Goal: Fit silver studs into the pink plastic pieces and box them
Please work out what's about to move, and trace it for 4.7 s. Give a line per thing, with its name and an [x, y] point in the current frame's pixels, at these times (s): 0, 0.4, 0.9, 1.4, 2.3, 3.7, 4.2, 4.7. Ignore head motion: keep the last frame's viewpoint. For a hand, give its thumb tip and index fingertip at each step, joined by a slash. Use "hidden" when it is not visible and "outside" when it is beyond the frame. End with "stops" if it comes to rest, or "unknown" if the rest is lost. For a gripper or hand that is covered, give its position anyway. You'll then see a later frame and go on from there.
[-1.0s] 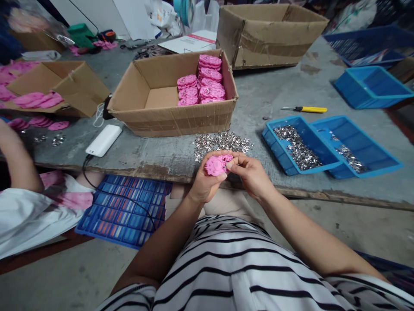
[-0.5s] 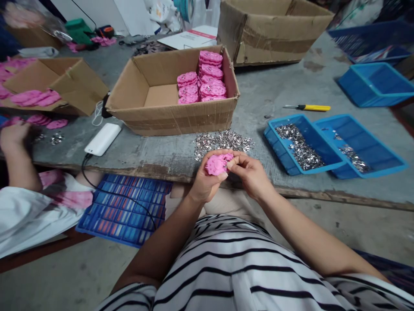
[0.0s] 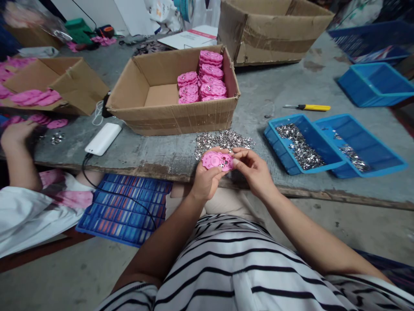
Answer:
blue tray with a few silver studs: [358, 147] [358, 147] [358, 147] [358, 147] [358, 147] [372, 130] [320, 117] [320, 117]
left hand: [225, 168]/[219, 150] [223, 169]/[214, 153] [225, 163]/[222, 153] [226, 163]/[223, 155] [228, 164]/[225, 156] [228, 164]/[224, 154] [228, 164]/[224, 154] [230, 167]/[218, 160]
right hand: [230, 160]/[234, 159] [271, 146]/[275, 142] [254, 148]/[253, 147] [254, 148]/[251, 150] [293, 142]/[288, 143] [304, 113]/[302, 113] [270, 102]/[273, 102] [228, 162]/[230, 164]

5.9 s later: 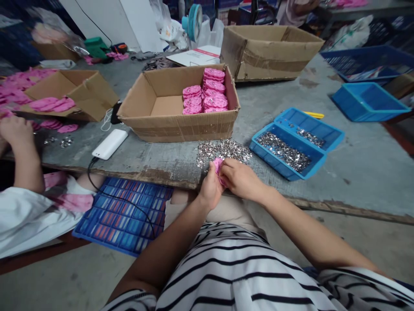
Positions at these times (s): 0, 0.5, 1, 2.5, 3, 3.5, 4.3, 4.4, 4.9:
left hand: [212, 158]/[229, 160] [216, 158]/[231, 164] [228, 170]/[220, 166] [230, 171]/[225, 170] [215, 165]/[219, 154] [220, 166]/[216, 152] [220, 166]/[216, 150] [219, 167]/[215, 151] [219, 169]/[218, 153]
right hand: [223, 176]/[223, 181] [226, 175]/[225, 179] [232, 169]/[232, 172] [230, 173]/[233, 179] [228, 168]/[231, 173] [225, 171]/[229, 178] [225, 171]/[227, 174] [226, 170]/[230, 170] [273, 153]/[270, 153]

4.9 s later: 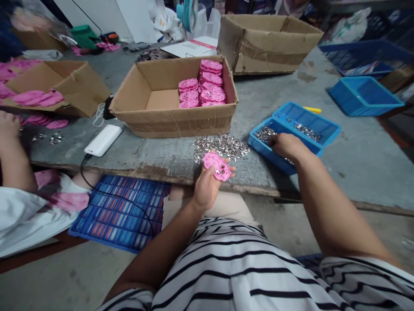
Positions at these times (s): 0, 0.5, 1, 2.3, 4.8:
left hand: [217, 164]/[216, 148] [225, 167]/[217, 154] [228, 168]/[217, 160] [196, 152]/[220, 146] [198, 150]/[217, 156]
right hand: [271, 148]/[268, 148] [257, 140]/[263, 139] [223, 166]/[231, 161] [224, 166]/[226, 169] [300, 125]/[295, 124]

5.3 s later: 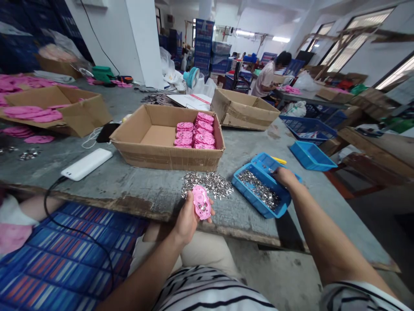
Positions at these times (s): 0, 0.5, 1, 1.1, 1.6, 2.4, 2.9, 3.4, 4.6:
pink plastic piece: [201, 202] [201, 203] [200, 203] [201, 204] [198, 202] [196, 204] [195, 201] [199, 206] [205, 211]
left hand: [193, 190]/[206, 195] [192, 189]/[206, 195] [195, 191]/[204, 195] [199, 193]/[203, 195] [214, 205]/[202, 197] [207, 208]/[200, 201] [205, 208]/[200, 199] [195, 199]/[199, 188] [203, 196]/[205, 185]
right hand: [276, 175]/[274, 176] [276, 176]/[274, 177] [280, 168]/[278, 169] [274, 167]/[274, 168] [206, 204]/[214, 207] [206, 205]/[209, 210] [205, 205]/[208, 212] [205, 203]/[210, 211] [203, 211]/[213, 218]

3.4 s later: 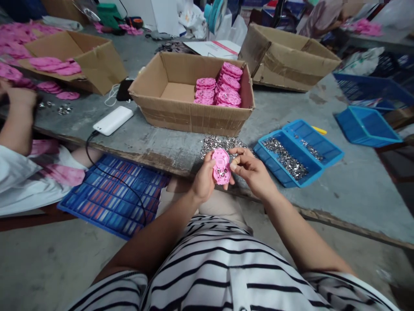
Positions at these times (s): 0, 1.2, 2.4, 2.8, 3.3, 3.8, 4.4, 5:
left hand: [218, 158]/[222, 149] [225, 157]/[226, 149] [224, 167]/[230, 152] [225, 169]/[227, 154] [226, 167]/[225, 149] [228, 167]/[227, 148] [228, 170]/[226, 148] [232, 172]/[224, 146]

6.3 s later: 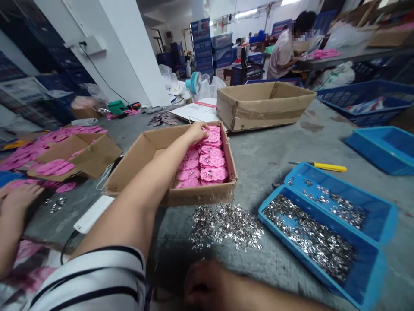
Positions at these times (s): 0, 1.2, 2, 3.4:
left hand: [208, 138]/[210, 131] [207, 131]/[207, 128] [209, 227]/[216, 218] [163, 212]/[162, 212]
right hand: [186, 303]/[185, 307] [185, 294]/[184, 300] [182, 304]/[182, 307] outside/[278, 281]

